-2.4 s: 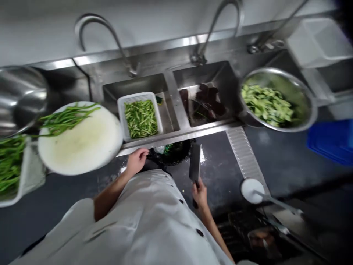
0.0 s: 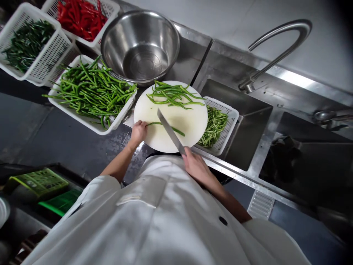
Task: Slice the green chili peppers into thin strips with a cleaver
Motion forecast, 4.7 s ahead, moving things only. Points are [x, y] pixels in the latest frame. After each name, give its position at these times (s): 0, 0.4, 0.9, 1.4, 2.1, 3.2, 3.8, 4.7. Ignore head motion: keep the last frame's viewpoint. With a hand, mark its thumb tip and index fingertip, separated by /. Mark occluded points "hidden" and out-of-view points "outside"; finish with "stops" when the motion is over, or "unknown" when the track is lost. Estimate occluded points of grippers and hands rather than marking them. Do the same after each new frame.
steel cleaver: [172, 133] [186, 130] [194, 139] [188, 137] [181, 131] [166, 119] [169, 122] [207, 130]
green chili pepper: [167, 126] [168, 123] [168, 126] [170, 127] [167, 126] [162, 122] [159, 117] [168, 129]
left hand: [146, 125]/[148, 126] [149, 111]/[151, 110] [166, 128]/[170, 127] [170, 130]/[174, 130] [170, 130]/[172, 132] [160, 121]/[163, 123] [156, 116]/[159, 118] [167, 130]/[171, 131]
right hand: [182, 156]/[180, 152] [195, 155]/[193, 151] [206, 164]/[205, 160] [207, 159]/[208, 159] [195, 148]/[196, 146] [180, 136]/[181, 136] [179, 137]/[180, 137] [213, 151]/[212, 151]

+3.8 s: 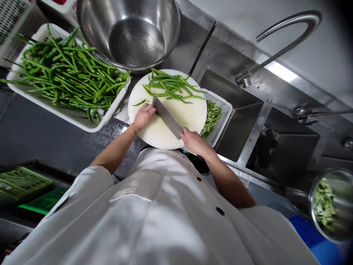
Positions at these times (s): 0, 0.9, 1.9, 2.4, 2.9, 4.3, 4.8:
steel cleaver: [168, 118] [205, 126] [178, 129] [218, 121] hidden [177, 139] [169, 129]
green chili pepper: [156, 112] [165, 124] [164, 126] hidden hidden hidden hidden
green chili pepper: hidden hidden hidden [154, 95] [150, 105] [162, 132] [163, 133]
left hand: [153, 110]/[156, 113] [164, 125]/[168, 126] [158, 114]/[161, 115] [152, 99]/[152, 99] [152, 104]/[151, 109] [158, 132]/[162, 132] [159, 132]/[162, 132]
right hand: [179, 134]/[179, 134] [211, 147]/[210, 147] [188, 147]/[186, 148] [218, 136]/[219, 141] unknown

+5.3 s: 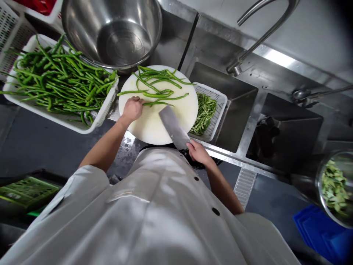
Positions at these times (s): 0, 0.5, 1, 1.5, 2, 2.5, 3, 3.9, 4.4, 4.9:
steel cleaver: [174, 128] [191, 126] [175, 133] [164, 127] [161, 122] [156, 120] [156, 121] [179, 123] [194, 124] [175, 129]
green chili pepper: [154, 103] [152, 118] [153, 121] [153, 122] [150, 119] [148, 119] [147, 120] hidden hidden hidden
green chili pepper: [174, 98] [174, 98] [174, 98] [174, 98] [174, 98] [174, 98] [174, 98] [170, 98] [151, 116] [149, 118]
left hand: [143, 106]/[143, 106] [152, 122]/[156, 119] [154, 124]/[157, 125] [154, 124]/[156, 126] [150, 122]/[153, 123] [143, 118]/[148, 120] [141, 117]/[144, 118] [163, 98]/[160, 97] [151, 115]/[154, 116] [154, 122]/[157, 123]
right hand: [187, 144]/[188, 148] [202, 146]/[201, 148] [188, 152]/[189, 152] [179, 147]/[180, 146] [174, 141]/[175, 141] [172, 136]/[173, 136] [172, 135]/[174, 136] [188, 140]/[189, 144] [205, 143]/[204, 145] [194, 142]/[195, 141]

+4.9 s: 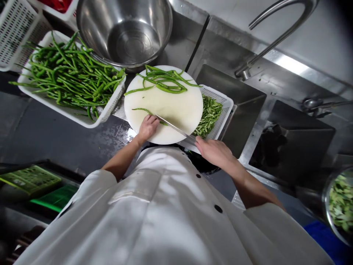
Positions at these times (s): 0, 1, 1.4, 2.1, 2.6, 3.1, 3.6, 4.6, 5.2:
steel cleaver: [178, 130] [163, 120] [158, 116] [158, 113] [163, 123] [152, 122] [168, 123] [179, 121] [179, 128]
green chili pepper: [153, 116] [150, 115] [150, 115] [147, 116] [150, 125] [146, 122] [156, 121] hidden hidden
green chili pepper: [138, 90] [138, 90] [138, 90] [138, 90] [138, 90] [138, 90] [138, 90] [141, 99] [159, 121]
left hand: [158, 122]/[161, 123] [155, 123]/[159, 125] [145, 113]/[148, 114] [141, 111]/[146, 110] [144, 121]/[148, 122] [144, 123]/[148, 124] [147, 117]/[150, 118] [142, 99]/[143, 100] [157, 121]/[160, 122]
right hand: [196, 144]/[197, 143] [176, 136]/[178, 136] [172, 133]/[173, 133] [170, 131]/[172, 130] [176, 141]/[177, 141] [166, 140]/[167, 140] [181, 141]/[182, 142] [188, 137]/[187, 141] [192, 147]/[193, 146]

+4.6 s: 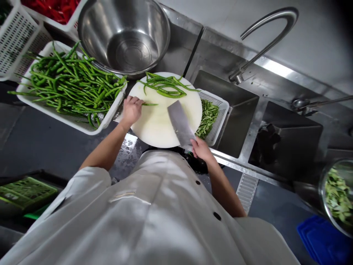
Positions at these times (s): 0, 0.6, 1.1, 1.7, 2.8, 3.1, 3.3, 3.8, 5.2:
steel cleaver: [181, 124] [181, 130] [167, 124] [165, 122] [216, 117] [190, 128] [185, 129] [179, 133] [169, 123]
green chili pepper: [143, 104] [161, 124] [159, 122] [156, 121] hidden hidden hidden hidden hidden
thick green chili pepper: [171, 95] [171, 95] [171, 95] [171, 95] [170, 98] [159, 121] [160, 119] [162, 124] [159, 122]
left hand: [144, 104]/[145, 104] [159, 124]/[162, 125] [159, 124]/[162, 126] [149, 117]/[152, 119] [163, 99]/[164, 99] [151, 120]/[156, 119] [155, 121]/[159, 118] [159, 125]/[163, 124] [160, 123]/[162, 125]
right hand: [190, 139]/[190, 143] [195, 149]/[196, 148] [183, 142]/[183, 142] [179, 139]/[181, 139] [215, 133]/[217, 140] [202, 146]/[202, 149] [199, 148]/[199, 147] [194, 151]/[194, 151] [181, 137]/[181, 137]

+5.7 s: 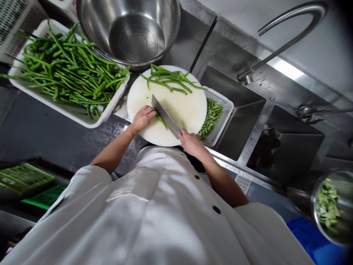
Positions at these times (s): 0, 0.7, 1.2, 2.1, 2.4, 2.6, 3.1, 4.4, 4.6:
steel cleaver: [167, 117] [161, 112] [181, 118] [178, 132] [171, 123] [173, 128] [163, 118] [164, 124] [160, 122]
green chili pepper: hidden hidden [160, 84] [162, 121] [162, 122] [162, 121] [157, 119] [152, 120] [153, 120]
left hand: [153, 114]/[157, 115] [150, 111]/[154, 113] [154, 82]/[153, 84] [158, 122]/[162, 122] [159, 121]/[161, 122] [158, 121]/[160, 122] [155, 119]/[158, 121] [145, 115]/[147, 118] [146, 116]/[150, 119]
right hand: [180, 136]/[181, 135] [174, 131]/[174, 132] [189, 137]/[187, 140] [193, 153]/[194, 151] [185, 146]/[185, 145] [184, 147]/[185, 146] [178, 139]/[179, 138] [180, 143]/[181, 143] [173, 140]/[174, 139]

